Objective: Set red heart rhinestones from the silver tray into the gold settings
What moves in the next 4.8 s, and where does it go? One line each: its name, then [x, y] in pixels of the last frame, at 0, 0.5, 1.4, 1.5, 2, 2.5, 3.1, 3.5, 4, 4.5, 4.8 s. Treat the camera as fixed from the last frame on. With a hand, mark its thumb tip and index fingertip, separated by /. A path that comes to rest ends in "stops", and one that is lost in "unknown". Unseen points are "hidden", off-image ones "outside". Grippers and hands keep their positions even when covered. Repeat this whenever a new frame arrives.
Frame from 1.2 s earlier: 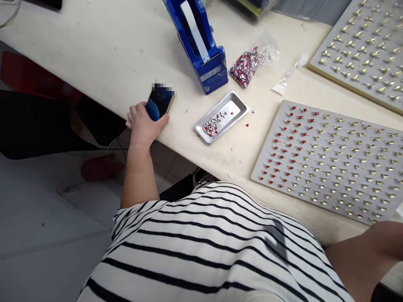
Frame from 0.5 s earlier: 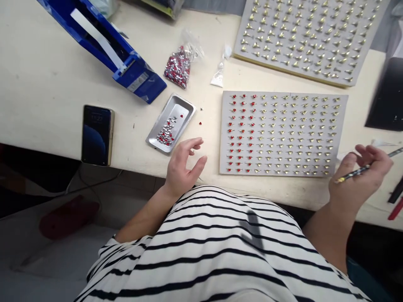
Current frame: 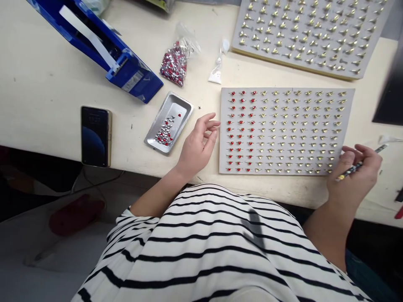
left hand: [216, 134]/[216, 117] [218, 130]/[224, 113] [218, 135]/[225, 120] [218, 135]/[225, 120] [218, 136]/[229, 120] [216, 137]/[230, 120] [214, 137]/[221, 121] [213, 135]/[218, 121] [217, 138]/[226, 124] [210, 139]/[211, 123] [210, 139]/[207, 124]
right hand: [347, 156]/[357, 144] [348, 158]/[355, 145] [350, 158]/[354, 145] [350, 158]/[354, 146] [349, 157]/[353, 145] [351, 157]/[353, 145] [350, 159]/[354, 146] [350, 159]/[354, 146] [350, 159]/[353, 146] [348, 158]/[351, 146] [344, 159]/[348, 151]

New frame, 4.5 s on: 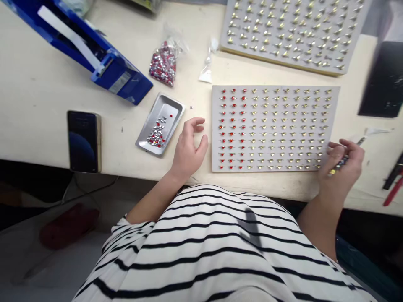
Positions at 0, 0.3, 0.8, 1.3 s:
patterned rhinestone picker pencil: [347, 156] [347, 159] [353, 146] [338, 142]
left hand: [204, 138]/[204, 122] [204, 138]/[201, 123] [194, 143]/[189, 124] [184, 172]/[180, 162]
right hand: [339, 150]/[341, 139] [335, 152]/[338, 144] [343, 146]/[332, 141] [364, 186]/[382, 158]

